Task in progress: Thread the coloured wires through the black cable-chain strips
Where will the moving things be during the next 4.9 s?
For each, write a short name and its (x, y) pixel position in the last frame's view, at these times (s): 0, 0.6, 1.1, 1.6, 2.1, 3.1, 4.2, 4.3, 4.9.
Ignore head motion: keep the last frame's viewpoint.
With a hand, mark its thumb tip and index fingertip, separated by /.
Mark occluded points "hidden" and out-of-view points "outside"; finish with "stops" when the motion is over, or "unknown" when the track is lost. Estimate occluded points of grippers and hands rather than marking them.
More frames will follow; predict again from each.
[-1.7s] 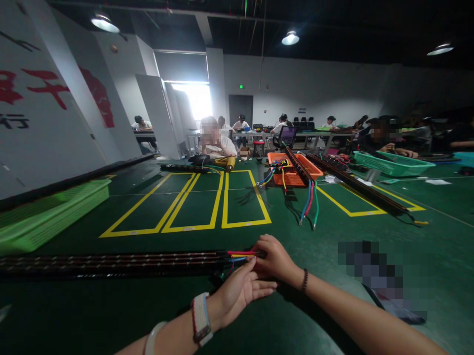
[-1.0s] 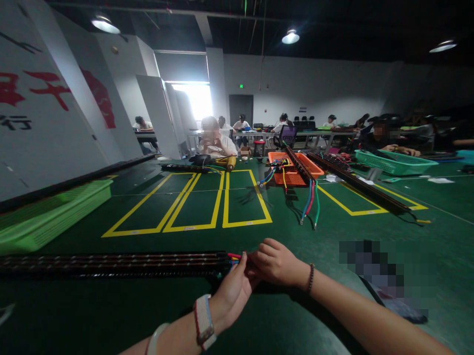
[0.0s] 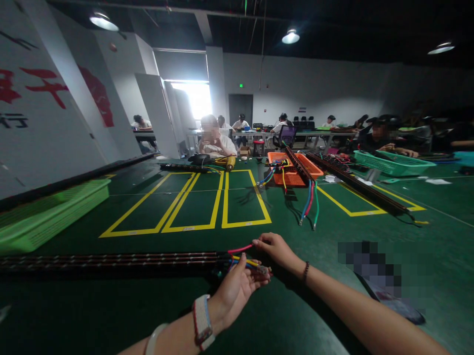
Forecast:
left hand: (245, 253)/(263, 266) (248, 252)/(262, 266) (246, 253)/(262, 268) (249, 256)/(262, 266) (259, 263)/(272, 284) (255, 257)/(273, 277) (248, 253)/(261, 263) stops
right hand: (253, 242)/(259, 250) (257, 269)/(267, 268) (258, 255)/(267, 257) (260, 268)/(268, 262) (259, 259)/(266, 258) (250, 261)/(250, 255) (257, 267)/(254, 254) (259, 267)/(263, 261) (255, 241)/(259, 249)

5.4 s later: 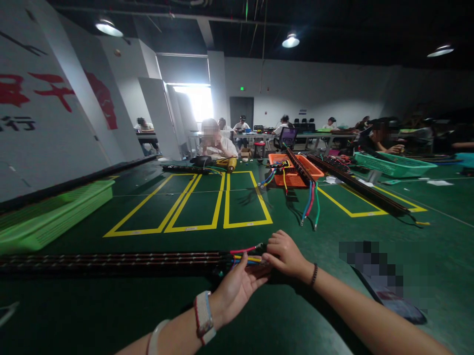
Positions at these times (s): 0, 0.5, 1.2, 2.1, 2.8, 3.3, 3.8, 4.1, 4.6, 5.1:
left hand: (248, 252)/(264, 260) (247, 254)/(265, 271) (248, 254)/(262, 269) (260, 262)/(266, 279) (262, 262)/(268, 278) (254, 256)/(265, 263) (252, 256)/(254, 258) (251, 254)/(257, 256) (249, 253)/(261, 258) (248, 253)/(262, 261)
right hand: (261, 256)/(273, 261) (257, 252)/(266, 255) (266, 267)/(272, 260) (258, 256)/(254, 240) (251, 260)/(256, 255) (253, 257)/(258, 260) (255, 266)/(256, 268) (260, 264)/(261, 258) (258, 248)/(263, 258) (259, 245)/(270, 256)

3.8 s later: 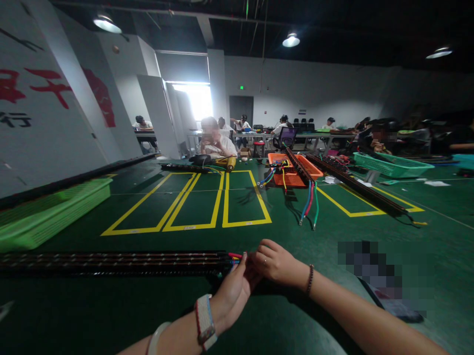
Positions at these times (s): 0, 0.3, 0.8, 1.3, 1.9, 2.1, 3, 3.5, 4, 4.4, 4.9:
left hand: (251, 256)/(253, 257) (250, 254)/(256, 255) (248, 253)/(260, 257) (247, 253)/(261, 260) (247, 253)/(263, 265) (248, 255)/(261, 267) (251, 255)/(261, 270) (258, 260)/(265, 276) (258, 263)/(266, 276) (259, 269)/(268, 274) (252, 256)/(264, 260)
right hand: (254, 266)/(256, 267) (259, 264)/(260, 258) (257, 248)/(262, 257) (258, 244)/(269, 255) (260, 253)/(268, 259) (257, 246)/(263, 249) (259, 259)/(267, 259) (258, 258)/(256, 241) (252, 257)/(250, 247) (248, 263)/(250, 258) (248, 257)/(256, 256)

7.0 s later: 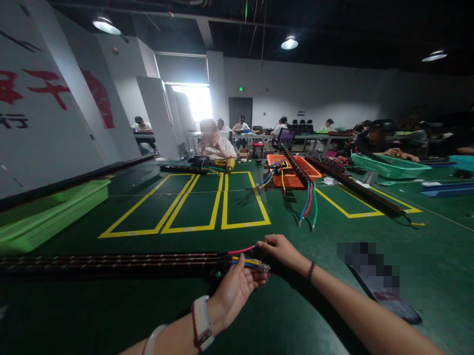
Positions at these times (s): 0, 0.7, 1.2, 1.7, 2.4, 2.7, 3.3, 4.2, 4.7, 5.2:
black cable-chain strip with coloured wires: (128, 266) (127, 266) (128, 266) (126, 265) (123, 266) (115, 267) (100, 269) (80, 272) (150, 240) (290, 158)
left hand: (244, 253)/(263, 266) (246, 253)/(260, 263) (245, 256)/(260, 266) (243, 253)/(259, 260) (271, 280)/(281, 306) (276, 294)/(282, 321) (268, 312)/(285, 332) (275, 307)/(279, 326) (277, 306)/(276, 324) (280, 310)/(281, 324)
right hand: (257, 242)/(268, 253) (256, 252)/(266, 258) (256, 250)/(267, 254) (258, 274)/(268, 269) (256, 260)/(253, 241) (232, 266)/(233, 244) (202, 273)/(213, 254) (191, 281)/(202, 252) (252, 243)/(248, 221) (348, 167)/(354, 150)

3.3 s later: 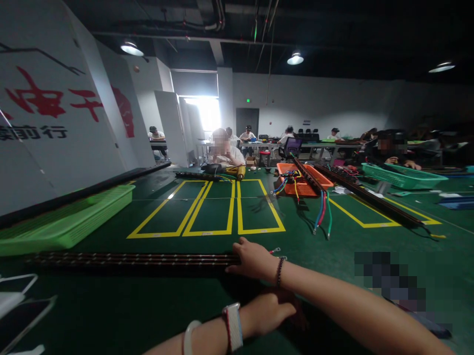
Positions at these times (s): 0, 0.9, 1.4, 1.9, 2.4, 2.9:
black cable-chain strip with coloured wires: (147, 262) (137, 262) (199, 236) (313, 168) (315, 155) (299, 165)
left hand: (295, 312)/(313, 332) (303, 307)/(306, 326) (304, 305)/(303, 324) (309, 309)/(308, 323) (309, 307)/(306, 322) (299, 305)/(303, 314)
right hand: (228, 273)/(236, 256) (221, 279)/(229, 253) (278, 245)/(273, 225) (365, 177)/(370, 162) (337, 179)/(352, 181) (309, 182)/(317, 185)

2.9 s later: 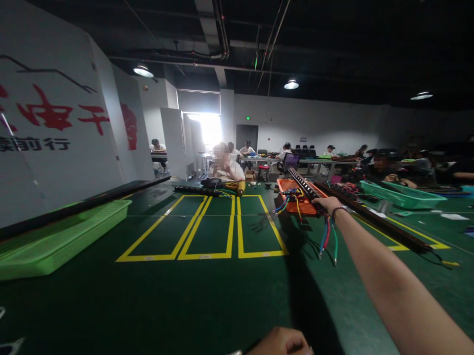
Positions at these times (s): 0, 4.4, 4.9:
black cable-chain strip with coloured wires: (104, 198) (63, 210) (67, 186)
left hand: (314, 354)/outside outside outside

